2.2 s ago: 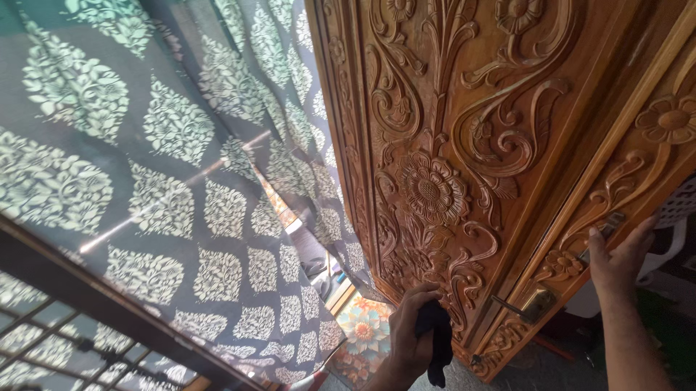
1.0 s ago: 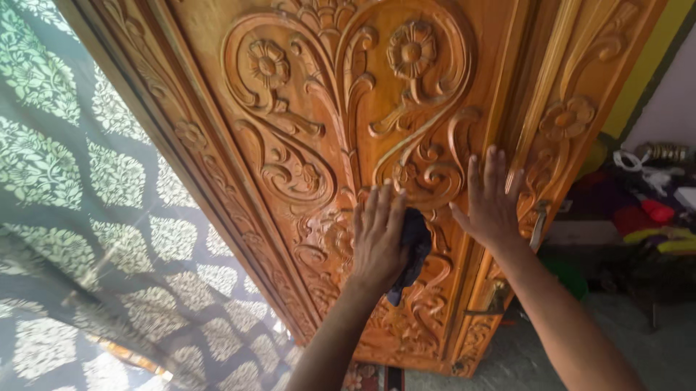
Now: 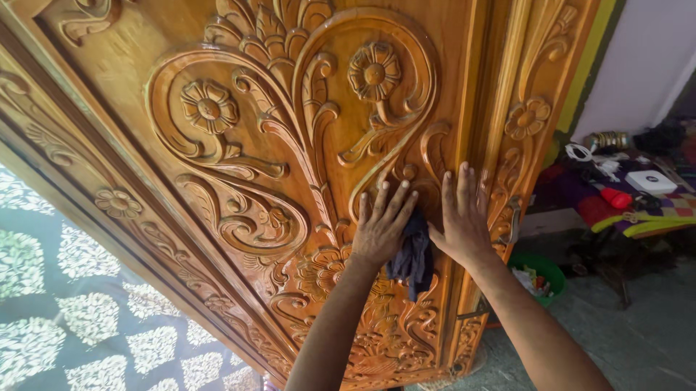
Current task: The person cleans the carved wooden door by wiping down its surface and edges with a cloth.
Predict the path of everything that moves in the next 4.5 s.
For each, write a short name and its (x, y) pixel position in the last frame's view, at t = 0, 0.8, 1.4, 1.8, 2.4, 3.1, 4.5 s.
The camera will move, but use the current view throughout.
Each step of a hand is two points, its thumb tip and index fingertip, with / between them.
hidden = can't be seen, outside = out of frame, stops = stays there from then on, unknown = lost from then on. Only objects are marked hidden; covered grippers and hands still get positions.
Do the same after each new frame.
dark navy cloth: (414, 254) (412, 259) (409, 260) (409, 261) (384, 218) (338, 137) (349, 132)
carved wooden door: (326, 195) (319, 206) (317, 214) stops
left hand: (408, 224)/(415, 193) (408, 232)/(416, 201) (405, 235)/(410, 203) (409, 237)/(409, 203) (365, 175)/(372, 138) (316, 43)/outside (319, 85)/(306, 28)
right hand: (428, 225)/(448, 174) (428, 247)/(432, 195) (424, 251)/(427, 198) (415, 258)/(419, 206) (389, 200)/(392, 154) (338, 81)/(330, 3) (366, 61)/(333, 22)

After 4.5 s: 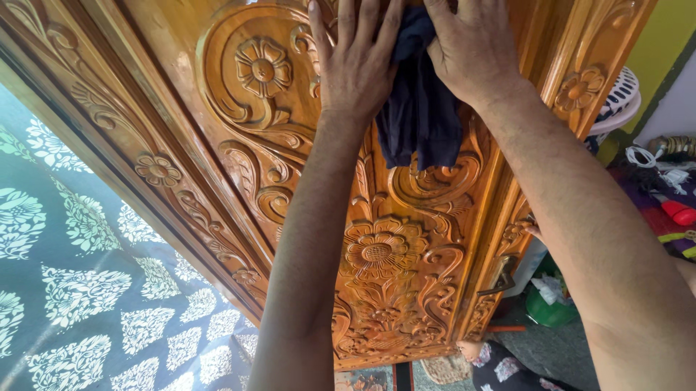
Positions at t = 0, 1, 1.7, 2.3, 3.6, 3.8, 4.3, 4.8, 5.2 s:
dark navy cloth: (419, 103) (420, 100) (419, 103) (417, 111) (406, 129) (407, 133) (394, 158) (377, 220) (372, 230)
left hand: (393, 52)/outside (395, 62)/outside (398, 74)/outside (389, 79)/(398, 6) (384, 118)/(391, 49) (388, 110)/(389, 52) (375, 144)/(376, 96) (352, 199)/(360, 174) (349, 209)/(358, 186)
right hand: (446, 30)/outside (440, 30)/outside (430, 40)/outside (432, 41)/outside (437, 79)/(431, 30) (433, 86)/(429, 34) (428, 117)/(413, 81) (397, 193)/(393, 160) (397, 203)/(392, 176)

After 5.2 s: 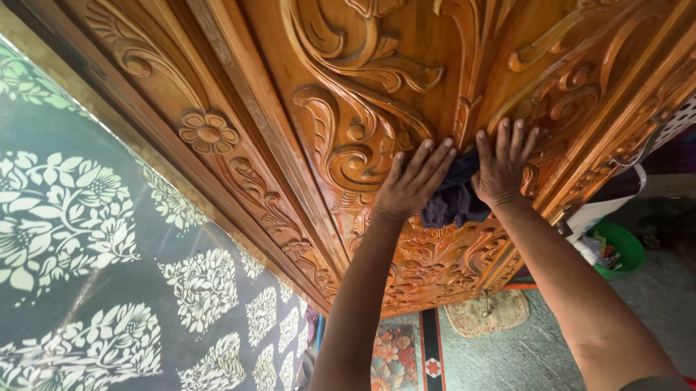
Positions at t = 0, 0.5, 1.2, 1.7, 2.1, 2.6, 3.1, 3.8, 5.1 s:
dark navy cloth: (457, 193) (453, 196) (449, 198) (333, 212) (313, 133) (302, 95) (368, 153) (365, 149) (291, 101)
left hand: (438, 172)/(452, 145) (439, 180)/(449, 153) (430, 209)/(425, 204) (311, 213)/(312, 191) (336, 152)/(317, 134) (335, 109)/(300, 85) (386, 161)/(378, 146) (392, 160)/(377, 135) (317, 106)/(282, 86)
right hand: (473, 163)/(480, 132) (480, 162)/(479, 138) (467, 172)/(472, 140) (386, 151)/(372, 102) (374, 78)/(366, 19) (386, 87)/(374, 42) (387, 90)/(374, 48) stops

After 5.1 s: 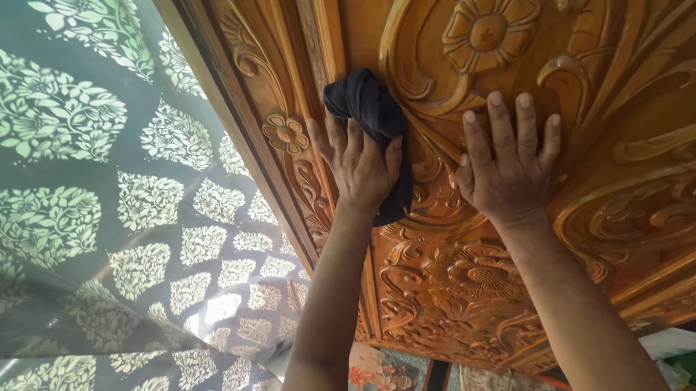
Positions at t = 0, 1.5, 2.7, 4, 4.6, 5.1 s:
dark navy cloth: (375, 125) (392, 126) (358, 144) (362, 244) (355, 142) (395, 159)
left hand: (396, 138)/(372, 109) (425, 138)/(381, 100) (376, 144)/(356, 119) (375, 247)/(366, 224) (381, 154)/(351, 119) (428, 176)/(402, 137)
right hand: (468, 152)/(471, 109) (474, 151)/(476, 109) (472, 153)/(479, 108) (474, 164)/(482, 121) (476, 163)/(485, 121) (476, 160)/(481, 117)

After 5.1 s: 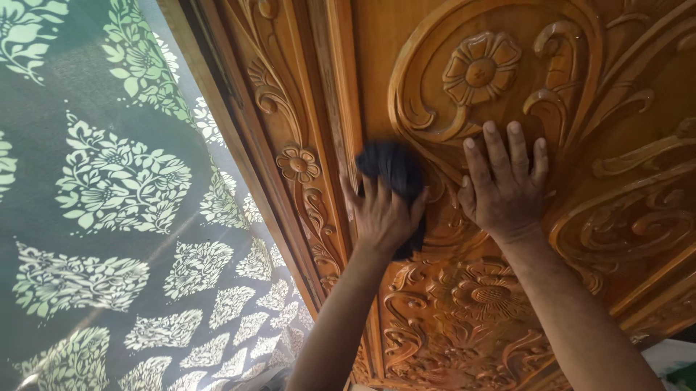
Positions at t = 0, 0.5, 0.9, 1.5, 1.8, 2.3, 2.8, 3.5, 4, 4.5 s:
dark navy cloth: (394, 179) (429, 228) (406, 186) (413, 238) (421, 192) (436, 250) (393, 222) (397, 208) (384, 169) (370, 16)
left hand: (425, 193)/(399, 158) (458, 243)/(443, 210) (434, 198)/(418, 166) (432, 252)/(428, 226) (446, 207)/(436, 178) (453, 270)/(453, 243) (409, 232)/(407, 207) (398, 240)/(402, 219) (332, 209)/(318, 186) (341, 211)/(329, 189)
right hand: (469, 175)/(470, 137) (465, 172)/(465, 135) (466, 172)/(464, 135) (465, 175)/(464, 138) (462, 174)/(463, 140) (467, 175)/(466, 139) (475, 175)/(481, 138) (373, 250)/(400, 225) (342, 192)/(368, 164) outside

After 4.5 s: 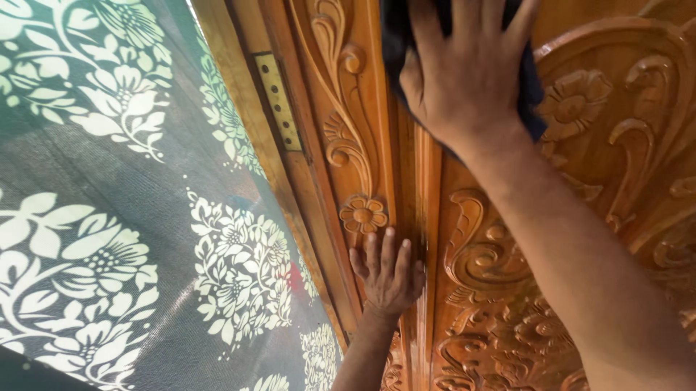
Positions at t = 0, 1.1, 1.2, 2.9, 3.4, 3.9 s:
dark navy cloth: (462, 71) (421, 213) (417, 208) hidden hidden (395, 71)
left hand: (417, 260)/(404, 238) (329, 228)/(300, 208) (329, 227)/(299, 209) (333, 241)/(312, 225) (331, 240)/(308, 222) (294, 98)/(252, 54)
right hand: (413, 52)/(414, 1) (391, 238)/(394, 211) (381, 236)/(385, 207) unknown

